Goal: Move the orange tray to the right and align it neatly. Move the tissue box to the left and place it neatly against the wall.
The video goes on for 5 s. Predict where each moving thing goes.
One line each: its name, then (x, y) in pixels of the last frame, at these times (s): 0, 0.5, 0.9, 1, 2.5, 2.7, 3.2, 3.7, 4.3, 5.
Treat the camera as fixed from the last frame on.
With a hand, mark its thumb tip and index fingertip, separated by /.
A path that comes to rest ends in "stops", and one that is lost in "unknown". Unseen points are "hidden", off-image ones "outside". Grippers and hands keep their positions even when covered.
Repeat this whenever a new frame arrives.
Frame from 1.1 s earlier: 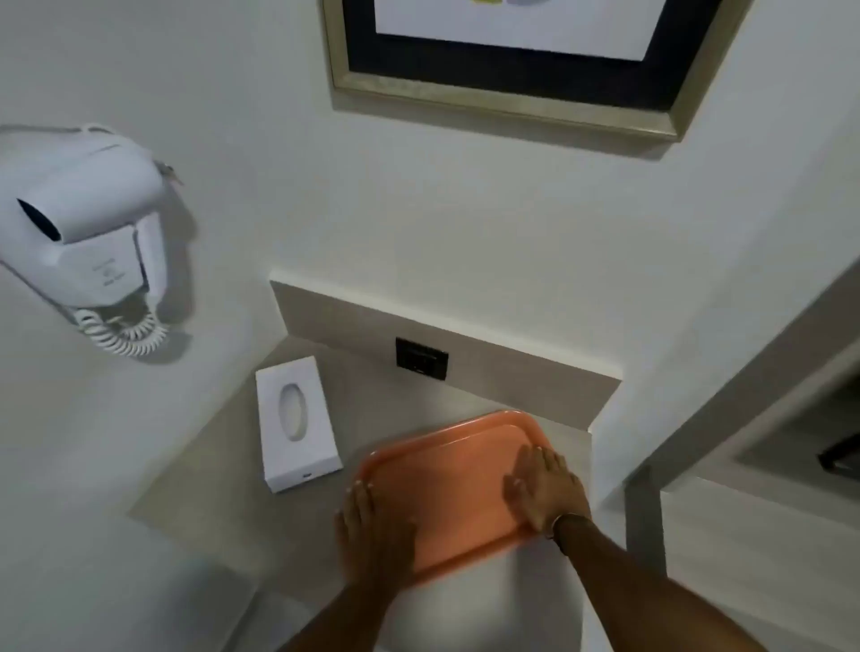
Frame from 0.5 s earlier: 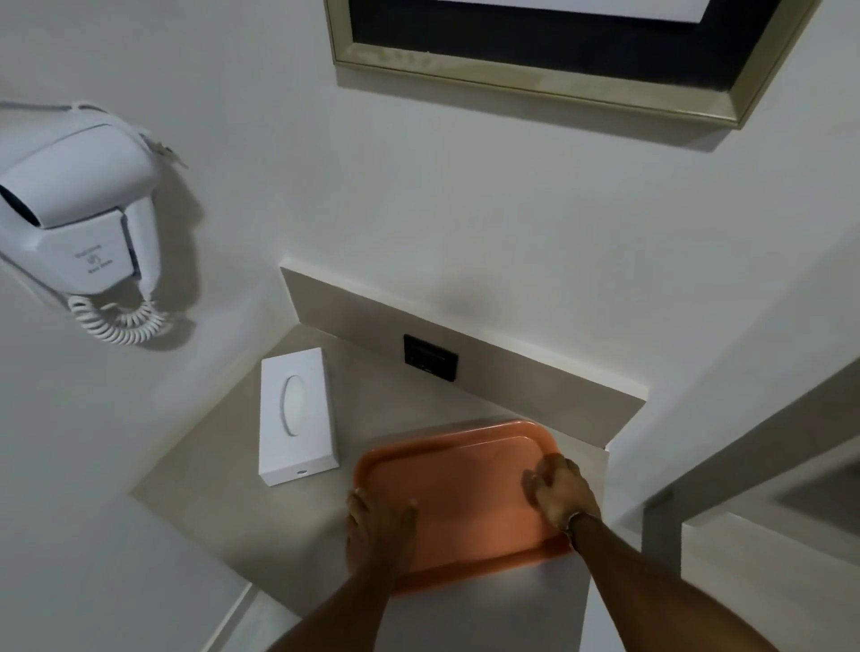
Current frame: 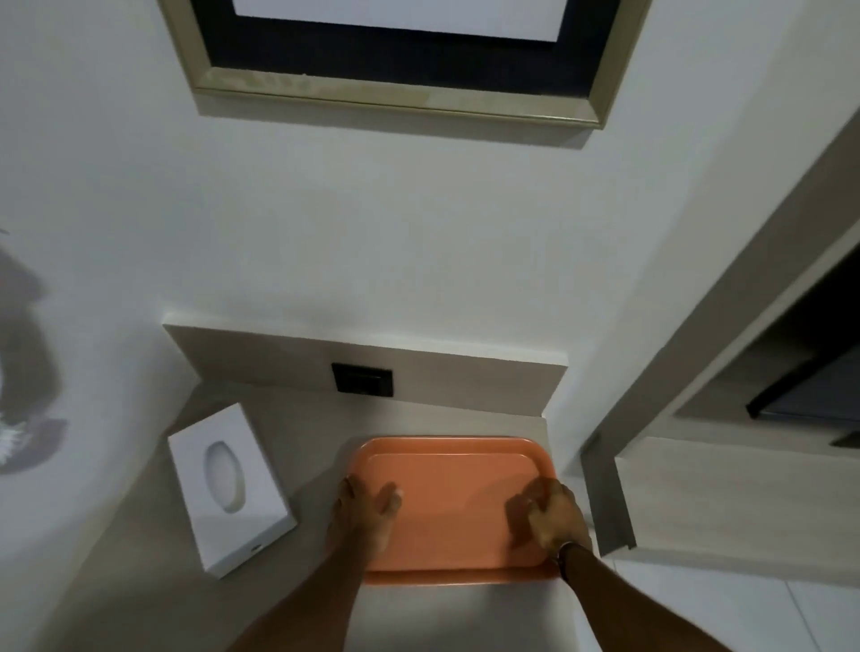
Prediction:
orange plastic tray: (454, 507) (454, 509) (455, 506) (454, 507) (474, 463) stops
white tissue box: (230, 485) (230, 485) (230, 485) (230, 485) (230, 485) (230, 485) (224, 483) (225, 460) (207, 436) (195, 436)
left hand: (398, 487)/(352, 475) (399, 490)/(354, 460) (424, 575)/(398, 519) (430, 597)/(407, 539) (394, 593)/(355, 536) (304, 603)/(255, 554) (222, 539)/(158, 514) (216, 519)/(183, 477) (177, 492)/(160, 448) (182, 551)/(170, 486)
right hand: (527, 503)/(542, 488) (529, 514)/(555, 496) (472, 577)/(496, 533) (466, 593)/(485, 547) (423, 581)/(449, 520) (354, 584)/(381, 518) (234, 529)/(271, 466) (221, 520)/(246, 474) (195, 490)/(225, 453) (209, 526)/(197, 476)

